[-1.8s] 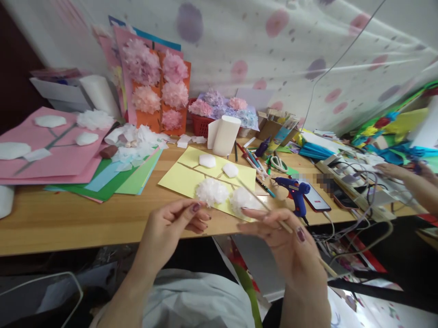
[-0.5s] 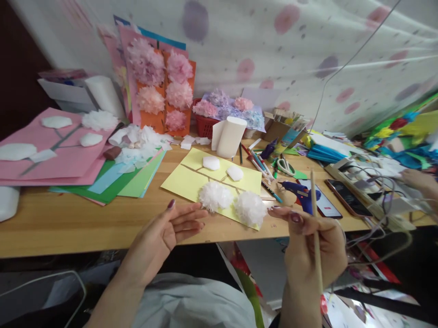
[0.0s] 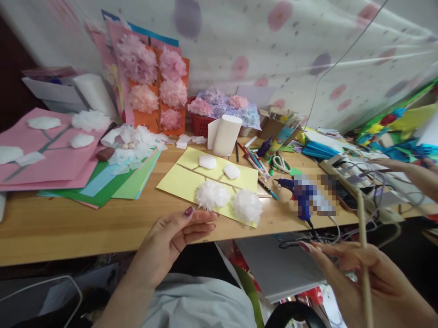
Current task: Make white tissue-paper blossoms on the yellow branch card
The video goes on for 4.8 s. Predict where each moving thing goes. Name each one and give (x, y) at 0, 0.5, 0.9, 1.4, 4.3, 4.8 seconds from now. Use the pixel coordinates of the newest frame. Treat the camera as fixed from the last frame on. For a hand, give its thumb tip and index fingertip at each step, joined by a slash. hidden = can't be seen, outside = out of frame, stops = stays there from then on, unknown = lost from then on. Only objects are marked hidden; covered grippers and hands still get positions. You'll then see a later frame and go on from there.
long wooden stick: (365, 264) (329, 256) (309, 251) (363, 276) (274, 233) (264, 229)
left hand: (195, 211)/(204, 214) (210, 227)/(201, 229) (217, 219)/(215, 218) (232, 222)/(235, 223) (127, 173)/(123, 164) (155, 178)/(146, 173)

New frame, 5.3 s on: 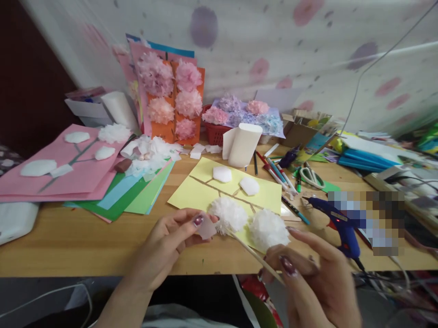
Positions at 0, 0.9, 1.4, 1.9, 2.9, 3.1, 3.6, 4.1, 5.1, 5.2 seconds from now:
long wooden stick: (275, 274) (291, 280) (301, 284) (316, 306) (284, 291) (278, 286) (271, 284) (295, 292) (309, 285) (321, 300)
small white tissue square: (206, 228) (220, 237) (221, 238) (221, 242) hidden hidden hidden hidden hidden hidden
left hand: (206, 219)/(209, 217) (221, 229)/(225, 214) (227, 236)/(227, 213) (220, 242)/(220, 235) (227, 237)/(230, 236) (223, 237)/(226, 234) (202, 233)/(202, 199) (197, 216)/(207, 188) (124, 169)/(128, 157) (131, 171)/(129, 153)
right hand: (284, 256)/(286, 235) (276, 245)/(275, 227) (282, 250)/(277, 229) (292, 265)/(290, 241) (264, 254)/(265, 236) (259, 252)/(261, 233) (250, 249)/(252, 230) (276, 254)/(276, 240) (301, 263)/(298, 241) (305, 269)/(305, 248)

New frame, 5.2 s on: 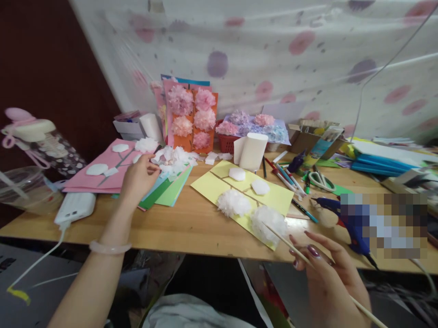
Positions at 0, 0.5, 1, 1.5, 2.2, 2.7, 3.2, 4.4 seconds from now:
long wooden stick: (320, 273) (288, 284) (261, 260) (258, 264) (285, 269) (291, 277) (289, 312) (271, 244)
small white tissue square: (157, 161) (235, 225) hidden hidden hidden hidden hidden hidden
left hand: (161, 171)/(159, 158) (231, 217)/(239, 198) (214, 200)/(227, 185) (207, 204)/(217, 180) (168, 171)/(172, 164) unknown
right hand: (305, 247)/(307, 234) (269, 248)/(271, 230) (250, 235)/(252, 218) (248, 237)/(250, 221) (279, 244)/(284, 236) (285, 251)/(292, 245) (278, 267)/(291, 263) (255, 221)/(263, 219)

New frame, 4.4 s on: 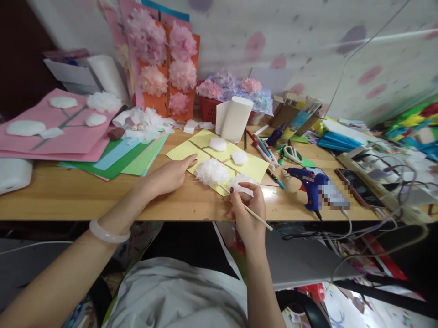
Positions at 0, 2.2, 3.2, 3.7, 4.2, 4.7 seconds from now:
long wooden stick: (245, 207) (266, 203) (241, 228) (237, 220) (254, 232) (241, 216)
small white tissue square: hidden (142, 125) (215, 188) hidden hidden hidden
left hand: (180, 172)/(197, 155) (145, 131)/(147, 124) (214, 186)/(216, 189) (183, 169)/(196, 151) (181, 172)/(196, 154) (182, 173)/(196, 158)
right hand: (232, 188)/(240, 187) (268, 190)/(277, 195) (235, 206)/(241, 199) (228, 199)/(232, 190) (243, 205)/(248, 200) (230, 197)/(234, 192)

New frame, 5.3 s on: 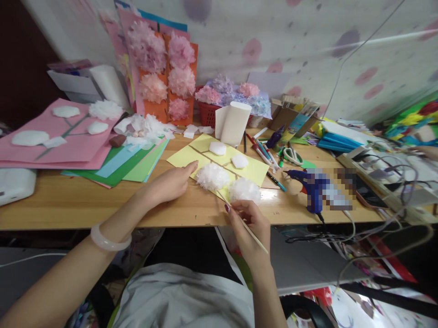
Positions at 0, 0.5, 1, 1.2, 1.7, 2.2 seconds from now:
long wooden stick: (243, 222) (251, 230) (261, 232) (265, 231) (276, 235) (255, 222)
left hand: (184, 178)/(196, 164) (183, 179)/(197, 165) (184, 179)/(196, 164) (184, 180)/(196, 164) (185, 181)/(195, 170) (185, 182)/(193, 175)
right hand: (229, 209)/(230, 211) (234, 217)/(232, 216) (240, 216)/(240, 219) (241, 215)/(241, 219) (254, 215)/(250, 222) (237, 208)/(237, 215)

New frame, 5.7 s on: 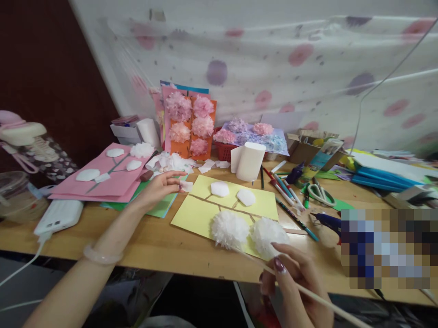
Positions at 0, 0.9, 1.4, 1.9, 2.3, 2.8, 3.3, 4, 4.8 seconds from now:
long wooden stick: (294, 284) (280, 268) (280, 268) (292, 281) (292, 283) (297, 279) (285, 276) (285, 281) (284, 265)
small white tissue square: (185, 187) (219, 246) (221, 245) (221, 250) (222, 255) (222, 250) (224, 261) (222, 255) (229, 239)
left hand: (184, 188)/(187, 176) (220, 247)/(225, 228) (221, 248)/(224, 227) (213, 251)/(222, 226) (213, 252)/(225, 227) (213, 251)/(220, 228) (218, 255)/(223, 230) (223, 263)/(223, 231) (223, 240)/(222, 218)
right hand: (279, 260)/(273, 248) (271, 250)/(266, 242) (269, 251)/(264, 242) (283, 260)/(278, 246) (277, 261)/(273, 249) (283, 257)/(281, 247) (275, 258)/(271, 248) (271, 260)/(268, 250) (273, 247)/(268, 241)

